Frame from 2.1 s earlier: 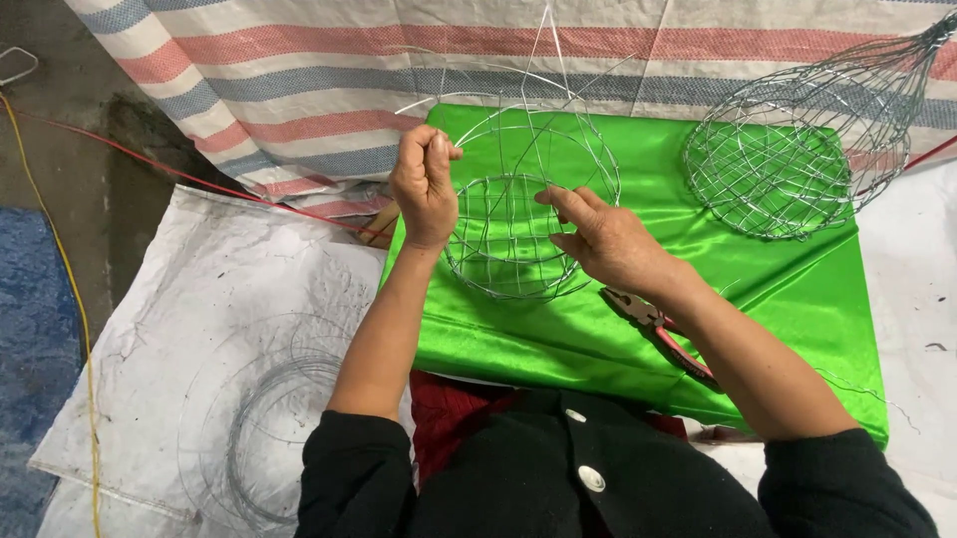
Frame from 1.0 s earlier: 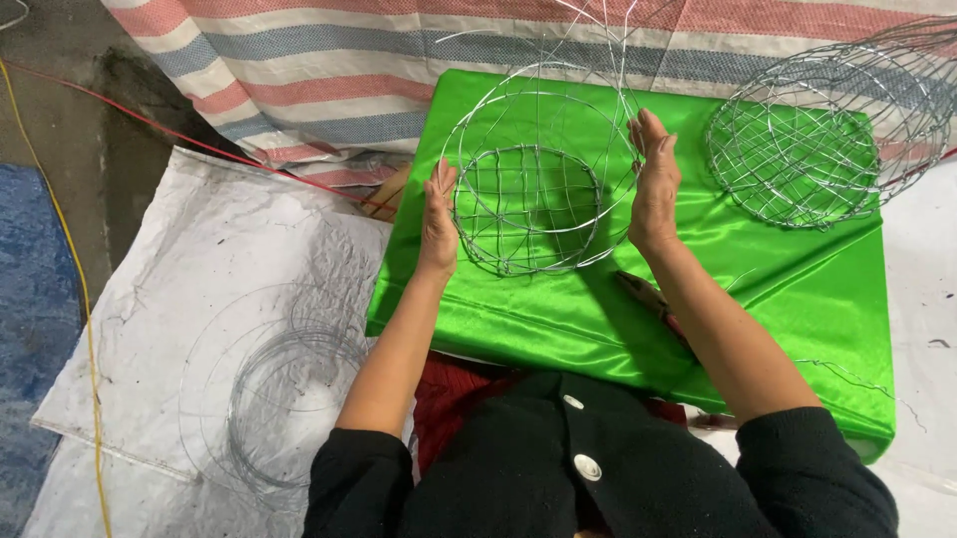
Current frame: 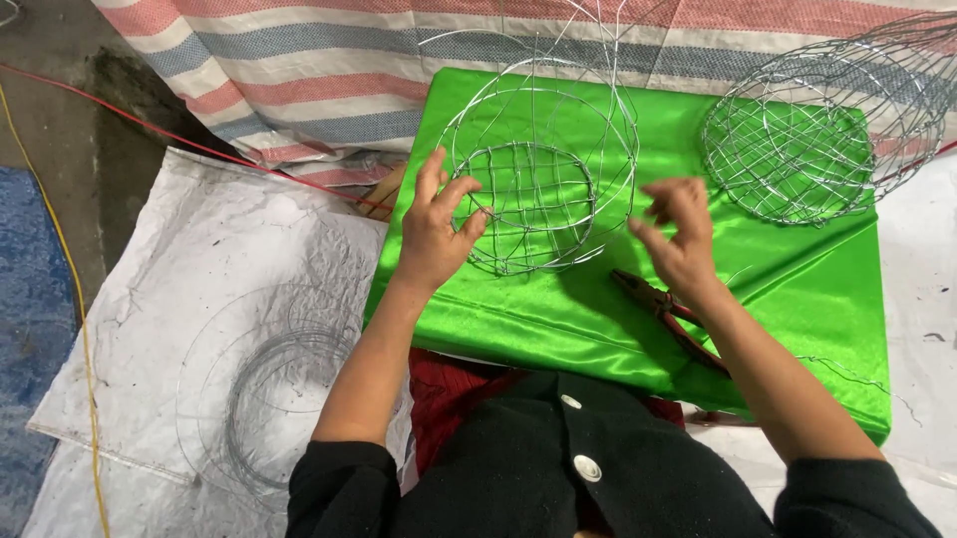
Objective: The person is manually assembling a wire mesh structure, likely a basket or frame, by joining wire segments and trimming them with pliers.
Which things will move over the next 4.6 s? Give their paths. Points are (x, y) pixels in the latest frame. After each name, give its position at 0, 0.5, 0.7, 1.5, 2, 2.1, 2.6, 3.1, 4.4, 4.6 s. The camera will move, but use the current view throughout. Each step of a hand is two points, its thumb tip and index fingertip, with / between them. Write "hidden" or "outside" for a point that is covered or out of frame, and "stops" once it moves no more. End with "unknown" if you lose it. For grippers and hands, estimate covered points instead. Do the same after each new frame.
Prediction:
unfinished wire basket: (535, 176) (530, 170) (524, 163) (551, 146) (552, 147) (550, 147) (554, 179) (549, 175) (541, 151) (542, 153)
left hand: (482, 212)/(477, 192) (439, 159)/(434, 145) (431, 161)/(427, 150) (445, 145)/(443, 144) (439, 142)/(444, 139) (440, 144)/(444, 140) (473, 187)/(470, 153) (440, 202)/(437, 175) (441, 135)/(449, 144) (425, 157)/(403, 143)
right hand: (630, 219)/(643, 189) (580, 253)/(577, 240) (575, 252)/(570, 227) (598, 195)/(663, 129) (607, 214)/(664, 145) (603, 215)/(657, 150) (598, 221)/(645, 181) (603, 241)/(649, 174) (578, 230)/(638, 165) (580, 235)/(638, 171)

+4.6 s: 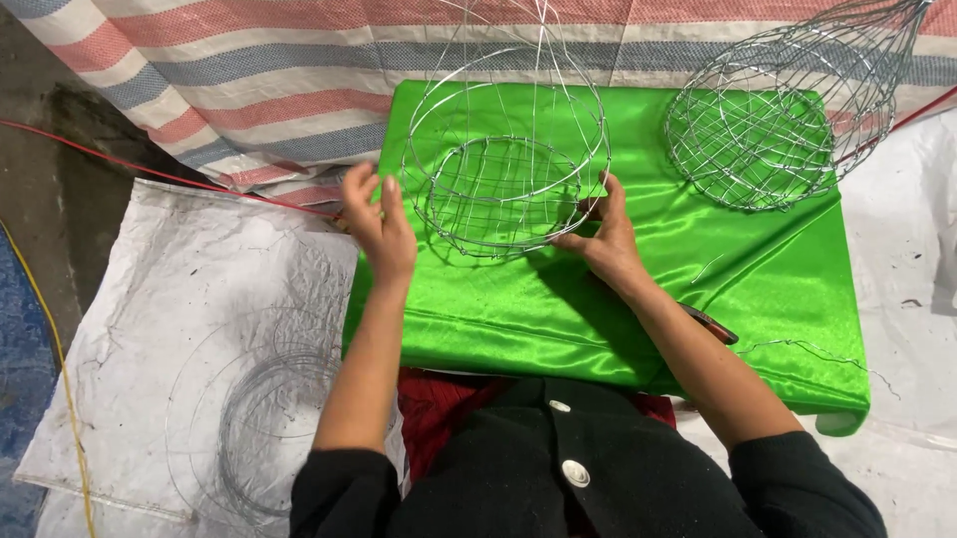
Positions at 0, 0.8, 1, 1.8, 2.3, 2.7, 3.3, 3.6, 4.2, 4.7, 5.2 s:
unfinished wire basket: (508, 161) (498, 159) (501, 162) (495, 154) (495, 154) (495, 151) (492, 152) (489, 153) (487, 154) (477, 150) (478, 153)
left hand: (388, 178)/(365, 165) (385, 211)/(389, 211) (431, 214)/(413, 199) (476, 171)/(450, 197) (483, 178)/(452, 200) (477, 161)/(455, 188) (474, 146)/(462, 182) (472, 151)/(459, 184) (481, 231)/(475, 217) (473, 229)/(476, 226) (465, 226)/(467, 227)
right hand: (553, 240)/(605, 172) (553, 219)/(605, 155) (546, 227)/(611, 157) (536, 223)/(605, 148) (535, 228)/(613, 152) (535, 226)/(574, 175) (517, 211)/(507, 203) (520, 216)/(507, 214) (519, 215)/(510, 218) (510, 216)/(504, 225) (543, 201)/(536, 185)

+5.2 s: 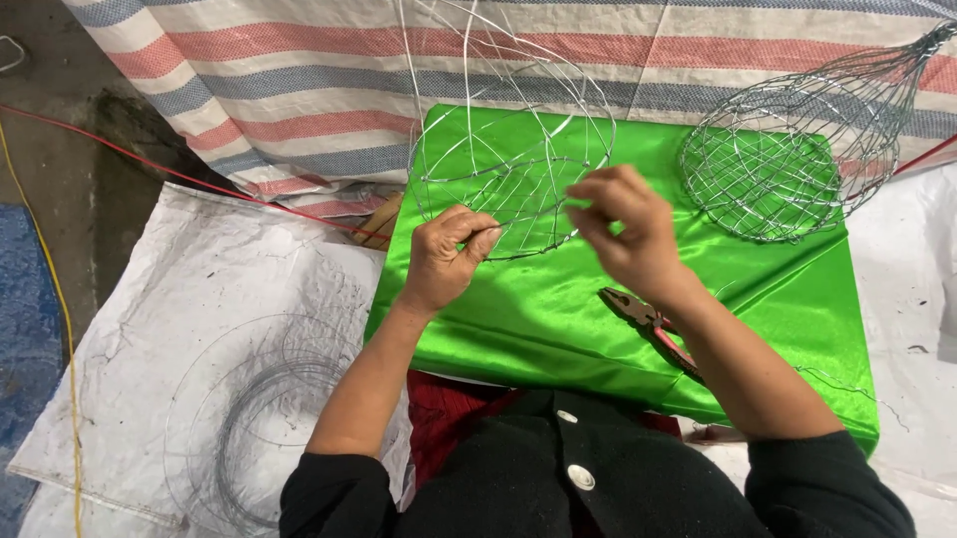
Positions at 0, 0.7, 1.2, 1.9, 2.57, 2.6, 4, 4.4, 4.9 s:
unfinished wire basket: (514, 161) (485, 140) (508, 152) (542, 186) (541, 193) (539, 192) (515, 244) stops
thin crinkled piece of binding wire: (837, 383) (837, 383) (837, 383) (837, 383) (785, 342) (784, 342) (702, 316) stops
left hand: (497, 227)/(499, 228) (453, 175)/(464, 185) (489, 182)/(496, 191) (570, 259)/(564, 263) (568, 276)/(572, 271) (568, 276)/(572, 271) (589, 305)/(586, 268) (550, 307)/(553, 289) (526, 405)/(535, 393)
right hand: (571, 208)/(566, 193) (572, 219)/(568, 194) (533, 207)/(542, 201) (761, 275)/(759, 265) (818, 368)/(792, 355) (818, 367)/(791, 355) (857, 409)/(873, 374) (840, 399)/(861, 366) (834, 398)/(855, 370)

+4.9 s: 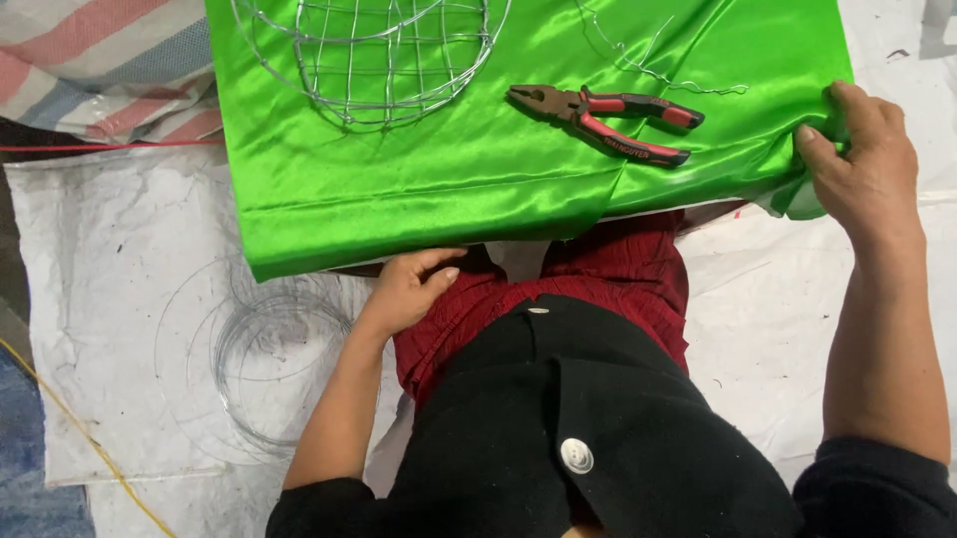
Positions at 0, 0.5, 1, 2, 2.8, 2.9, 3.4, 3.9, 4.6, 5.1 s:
left hand: (456, 269)/(466, 252) (421, 317)/(437, 299) (346, 362)/(336, 369) (316, 339)/(297, 336) (396, 343)/(403, 352) (422, 356)/(408, 340) (388, 321)/(381, 308) (378, 293)/(380, 290) (335, 280)/(311, 273) (285, 322)/(250, 305)
right hand: (806, 134)/(831, 89) (621, 245)/(614, 222) (413, 300)/(396, 275) (453, 301)/(437, 264) (438, 278)/(418, 233) (435, 274)/(412, 227) (433, 274)/(411, 228) (436, 271)/(413, 230) (440, 290)/(414, 246) (436, 294)/(406, 250)

